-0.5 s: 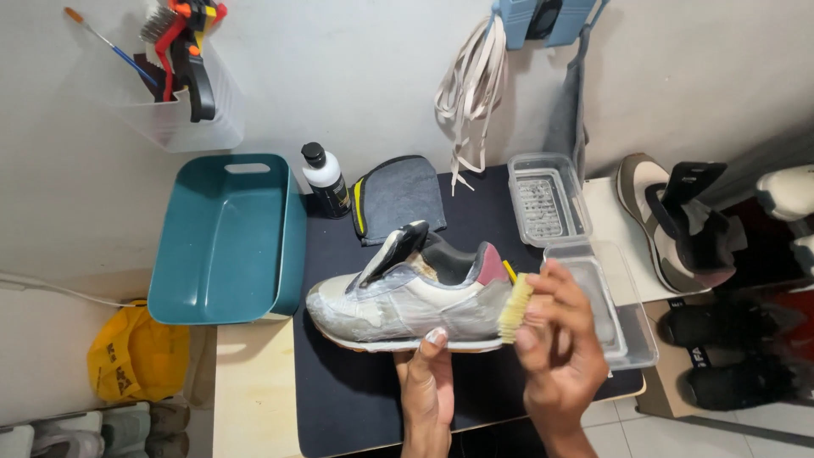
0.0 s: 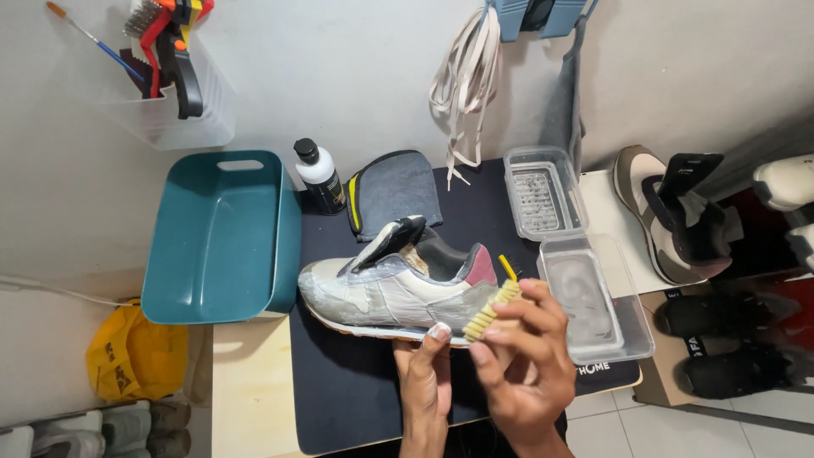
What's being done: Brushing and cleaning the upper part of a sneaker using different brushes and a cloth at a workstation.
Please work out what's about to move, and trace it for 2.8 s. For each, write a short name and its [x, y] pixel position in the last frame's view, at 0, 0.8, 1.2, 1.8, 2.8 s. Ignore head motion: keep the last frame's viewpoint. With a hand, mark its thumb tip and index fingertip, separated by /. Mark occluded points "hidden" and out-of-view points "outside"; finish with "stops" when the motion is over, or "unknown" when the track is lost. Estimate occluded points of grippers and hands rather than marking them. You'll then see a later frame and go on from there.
grey and white sneaker with pink heel: [401, 293] [393, 299] [392, 300] [403, 309] [428, 283]
wooden scrub brush with yellow bristles: [495, 312] [471, 327] [464, 322] [505, 289] [530, 311]
left hand: [447, 332]/[415, 298] [443, 341]/[407, 304] [436, 351]/[399, 309] [436, 353]/[404, 309] [436, 326]/[433, 283]
right hand: [484, 339]/[495, 330] [450, 363]/[456, 356] [435, 352]/[441, 350] [508, 301]/[519, 297] [541, 342]/[543, 295]

